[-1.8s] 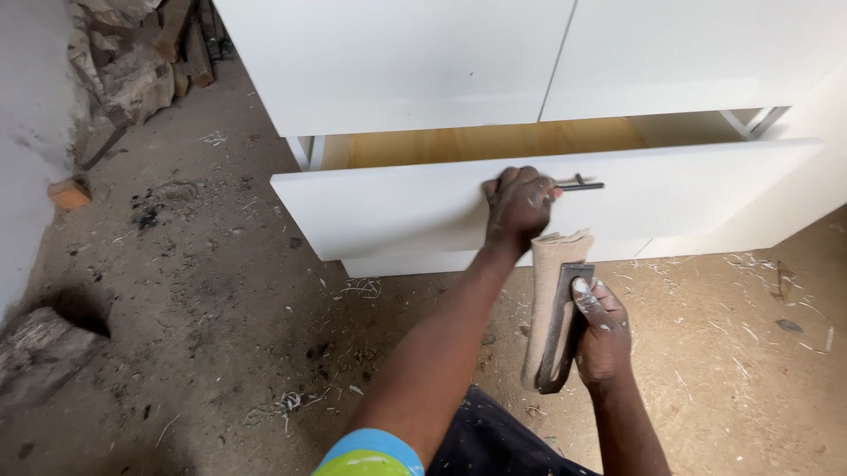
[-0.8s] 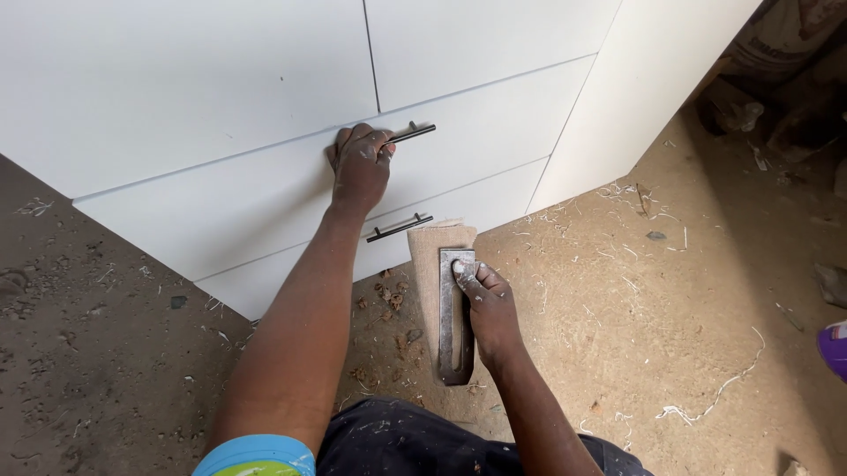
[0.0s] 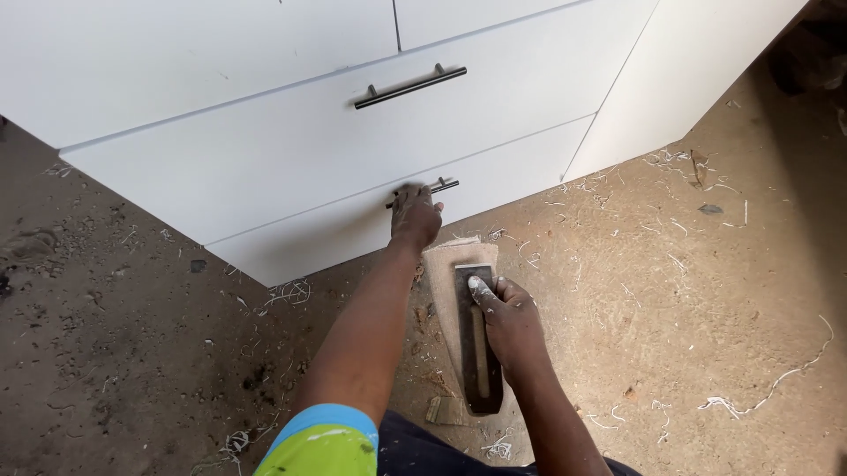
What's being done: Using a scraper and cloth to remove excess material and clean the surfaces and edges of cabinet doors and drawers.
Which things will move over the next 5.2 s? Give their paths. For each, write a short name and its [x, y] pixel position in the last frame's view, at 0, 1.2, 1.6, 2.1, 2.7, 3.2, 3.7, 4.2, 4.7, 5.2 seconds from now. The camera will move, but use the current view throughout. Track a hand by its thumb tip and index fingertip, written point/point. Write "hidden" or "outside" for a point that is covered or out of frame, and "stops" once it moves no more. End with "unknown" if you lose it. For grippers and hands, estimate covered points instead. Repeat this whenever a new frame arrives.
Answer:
slotted metal scraper blade: [479, 338] [533, 327] [503, 327] [526, 308] [514, 311] [513, 313] [512, 309] [487, 287] [478, 316] [412, 238]
folded beige cloth: [450, 307] [507, 312] [481, 304] [505, 281] [502, 277] [492, 276] [492, 277] [484, 250] [399, 263] [391, 248]
white drawer with white interior: [417, 205] [431, 255] [429, 282] [420, 280] [405, 284] [419, 286] [428, 277] [453, 275] stops
left hand: [442, 202]/[426, 189] [481, 312]/[479, 306] [486, 338]/[486, 339] [490, 298]/[501, 303] [488, 318]/[489, 306] [498, 314]/[490, 306] [492, 306]/[492, 306] [483, 255]/[490, 264] [376, 245]/[367, 230] [384, 231]/[402, 231]
right hand: [472, 284]/[469, 299] [520, 276]/[523, 282] [486, 277]/[489, 287] [526, 260]/[521, 276] [512, 264]/[511, 275] [505, 264]/[507, 275] [503, 263]/[507, 273] [503, 247]/[498, 258] [479, 261]/[474, 270] [416, 215]/[413, 217]

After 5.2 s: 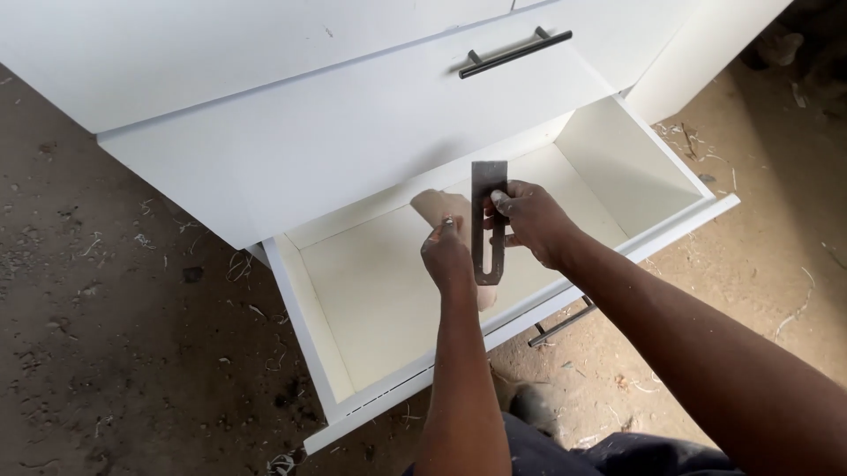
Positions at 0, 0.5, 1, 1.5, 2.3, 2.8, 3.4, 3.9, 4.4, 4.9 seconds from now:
slotted metal scraper blade: [488, 222] [422, 214] [428, 215] [400, 219] [449, 177] [462, 171] [480, 169] [508, 158] [450, 179] [559, 136]
folded beige cloth: [455, 235] [386, 228] [375, 242] [386, 268] [387, 271] [396, 272] [411, 265] [419, 257] [427, 240] [450, 232]
left hand: [450, 216]/[462, 216] [400, 241]/[397, 235] [364, 235]/[367, 239] [353, 247]/[372, 247] [336, 264]/[364, 254] [350, 268]/[365, 261] [359, 261]/[389, 245] [367, 252]/[398, 239] [378, 233]/[411, 221] [411, 215]/[442, 218]
right hand: [494, 197]/[485, 199] [427, 185]/[423, 192] [440, 199]/[427, 194] [410, 193]/[397, 199] [466, 153]/[466, 160] [477, 150]/[466, 154] [497, 150]/[481, 157] [522, 140]/[513, 151] [453, 162]/[452, 167] [580, 114]/[562, 128]

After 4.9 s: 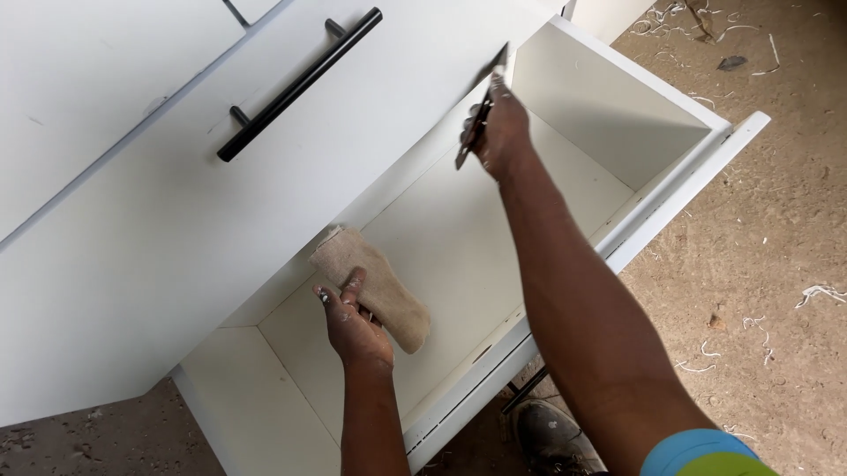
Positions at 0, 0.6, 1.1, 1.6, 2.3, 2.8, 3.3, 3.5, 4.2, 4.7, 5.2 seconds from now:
slotted metal scraper blade: [483, 107] [436, 225] [448, 140] [347, 215] [218, 340] [371, 346] [389, 345] [395, 307] [355, 349] [311, 376] [312, 363]
folded beige cloth: [373, 287] [383, 259] [355, 343] [318, 371] [373, 370] [353, 326] [362, 338] [359, 283] [298, 332] [261, 356] [297, 348]
left hand: [310, 292]/[364, 268] [386, 261]/[385, 248] [325, 317]/[336, 324] [274, 345]/[291, 352] [321, 365]/[320, 342] [289, 336]/[301, 314] [259, 370]/[285, 346] [275, 367]/[285, 348] [201, 409]/[266, 363] [224, 442]/[215, 424] [234, 452]/[239, 448]
right hand: [499, 70]/[484, 95] [439, 221]/[421, 232] [423, 146]/[430, 141] [316, 235]/[327, 221] [183, 358]/[197, 340] [336, 349]/[334, 349] [344, 359]/[365, 346] [348, 319]/[371, 307] [294, 363]/[302, 357] [264, 378]/[279, 377] [276, 367]/[285, 362]

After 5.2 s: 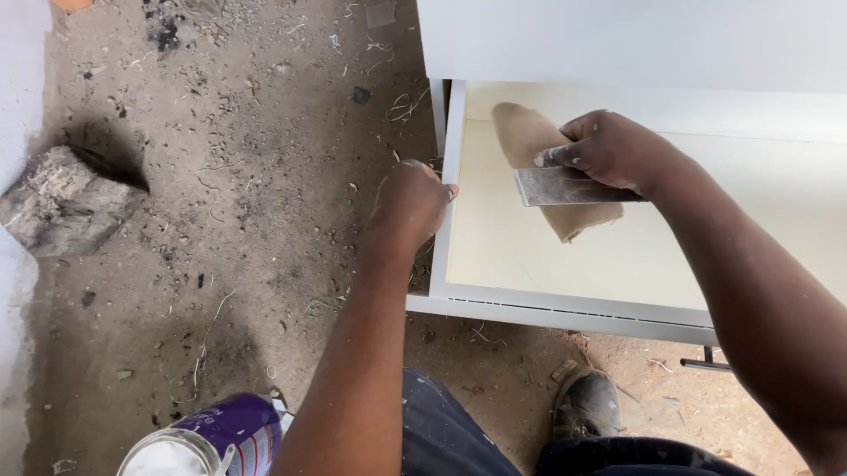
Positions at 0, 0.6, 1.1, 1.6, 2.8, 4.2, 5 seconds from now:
slotted metal scraper blade: [582, 186] [526, 180] [523, 191] [468, 172] [444, 186] [426, 256] [389, 299]
folded beige cloth: [553, 165] [482, 133] [490, 146] [500, 218] stops
left hand: [443, 190]/[438, 192] [456, 125]/[457, 123] [489, 200]/[484, 196] [398, 113]/[431, 142] [403, 201]/[416, 205] [378, 229]/[427, 212] [387, 251]/[420, 238]
right hand: [556, 161]/[555, 165] [483, 142]/[487, 157] [507, 161]/[519, 168] [547, 188]/[541, 166] [446, 202]/[437, 172] [397, 287]/[406, 241] [390, 330]/[382, 317]

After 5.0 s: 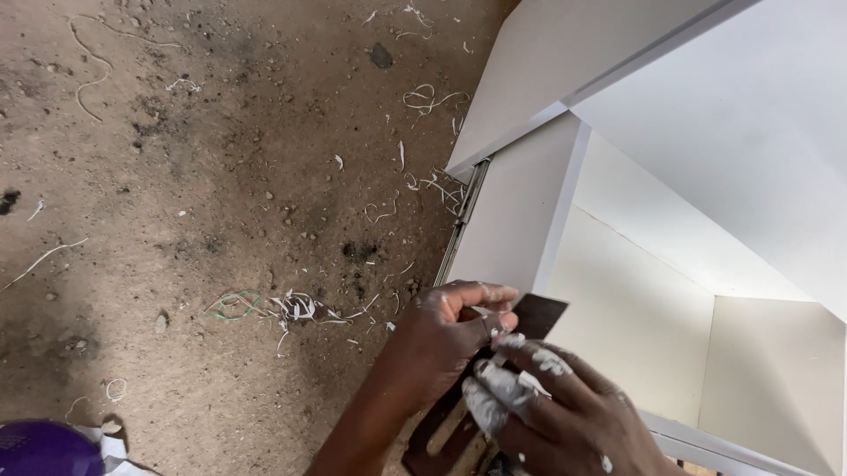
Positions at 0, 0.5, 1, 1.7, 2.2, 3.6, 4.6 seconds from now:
slotted metal scraper blade: [484, 378] [473, 387] [482, 381] [491, 327] [499, 305] [647, 275] [727, 200]
left hand: [511, 316]/[519, 299] [502, 319]/[510, 308] [481, 274]/[507, 262] [462, 265]/[502, 261] [454, 265]/[502, 272] [581, 176]/[556, 162] [552, 267]/[530, 237]
right hand: [489, 427]/[469, 400] [472, 424]/[455, 409] [494, 429]/[472, 401] [506, 348]/[482, 343] [503, 338]/[500, 327] [701, 281]/[648, 271] [730, 209]/[717, 213]

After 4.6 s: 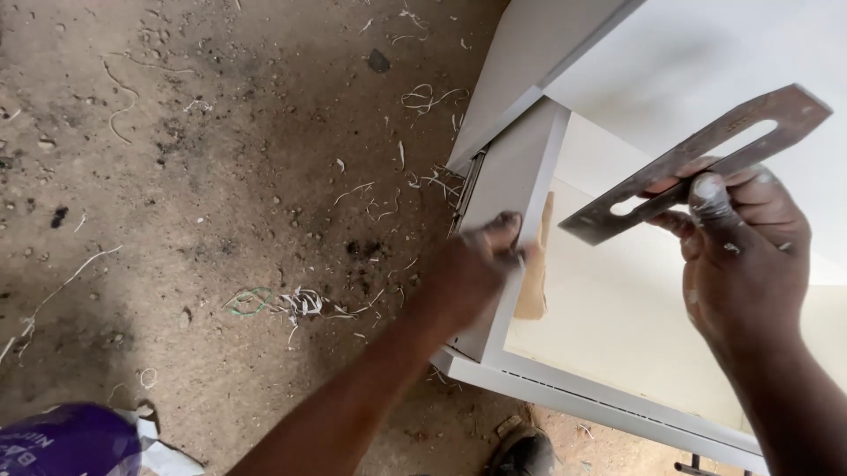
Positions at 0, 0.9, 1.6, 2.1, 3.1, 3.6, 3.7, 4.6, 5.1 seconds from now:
slotted metal scraper blade: [695, 165] [587, 143] [538, 233] [520, 277] [547, 241] [567, 228] [562, 238] [694, 255] [699, 271]
left hand: [529, 249]/[512, 222] [473, 396]/[475, 364] [455, 390]/[447, 371] [456, 393]/[442, 378] [425, 379]/[405, 330] [455, 403]/[455, 358] [460, 401]/[458, 380] [510, 334]/[489, 351] [540, 182]/[513, 147]
right hand: [700, 175]/[686, 180] [584, 132]/[549, 142] [525, 226]/[530, 254] [506, 271]/[514, 306] [533, 241]/[529, 260] [561, 262]/[563, 189] [567, 272]/[572, 211] [722, 251]/[711, 269] [725, 271]/[697, 282]

